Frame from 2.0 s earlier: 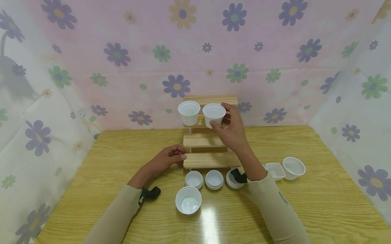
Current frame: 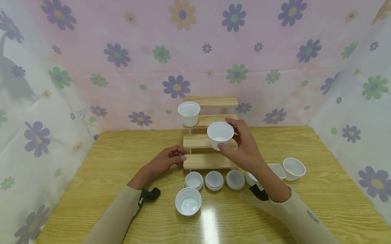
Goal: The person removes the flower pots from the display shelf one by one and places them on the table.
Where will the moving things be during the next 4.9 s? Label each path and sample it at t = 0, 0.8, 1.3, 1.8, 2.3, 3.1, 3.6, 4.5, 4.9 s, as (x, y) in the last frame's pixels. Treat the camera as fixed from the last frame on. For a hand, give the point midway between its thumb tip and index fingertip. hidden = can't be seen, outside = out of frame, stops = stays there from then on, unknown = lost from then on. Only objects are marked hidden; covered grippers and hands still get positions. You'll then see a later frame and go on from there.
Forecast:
white round plastic pot: (221, 135) (223, 146) (219, 157) (216, 170) (217, 184) (217, 193) (216, 195) (217, 198) (217, 198)
right hand: (218, 133) (219, 146) (214, 156) (210, 170) (210, 186) (209, 195) (211, 197) (211, 201) (211, 201)

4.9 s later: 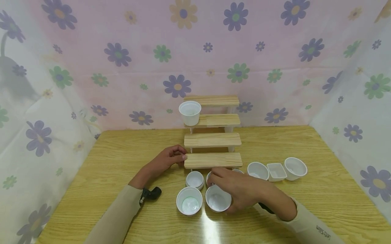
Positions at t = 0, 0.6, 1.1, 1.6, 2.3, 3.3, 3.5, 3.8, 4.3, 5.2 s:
right hand: (212, 200) (205, 185) (206, 173) (206, 165) (204, 152) (203, 136) (203, 131) (202, 124) (200, 114) (194, 110)

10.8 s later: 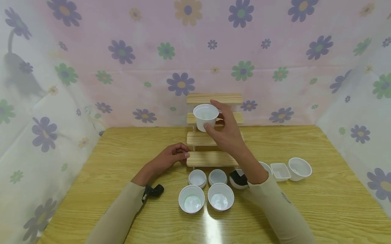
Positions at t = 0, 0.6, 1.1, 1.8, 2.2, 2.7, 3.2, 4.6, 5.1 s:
white round plastic pot: (206, 117) (215, 123) (220, 130) (226, 138) (230, 144) (237, 153) (241, 164) (247, 186) (249, 195)
right hand: (204, 114) (212, 120) (218, 126) (223, 135) (227, 142) (233, 150) (234, 163) (240, 188) (243, 196)

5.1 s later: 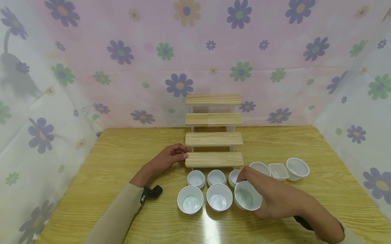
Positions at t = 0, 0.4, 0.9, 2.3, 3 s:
right hand: (241, 197) (241, 201) (241, 203) (241, 203) (242, 188)

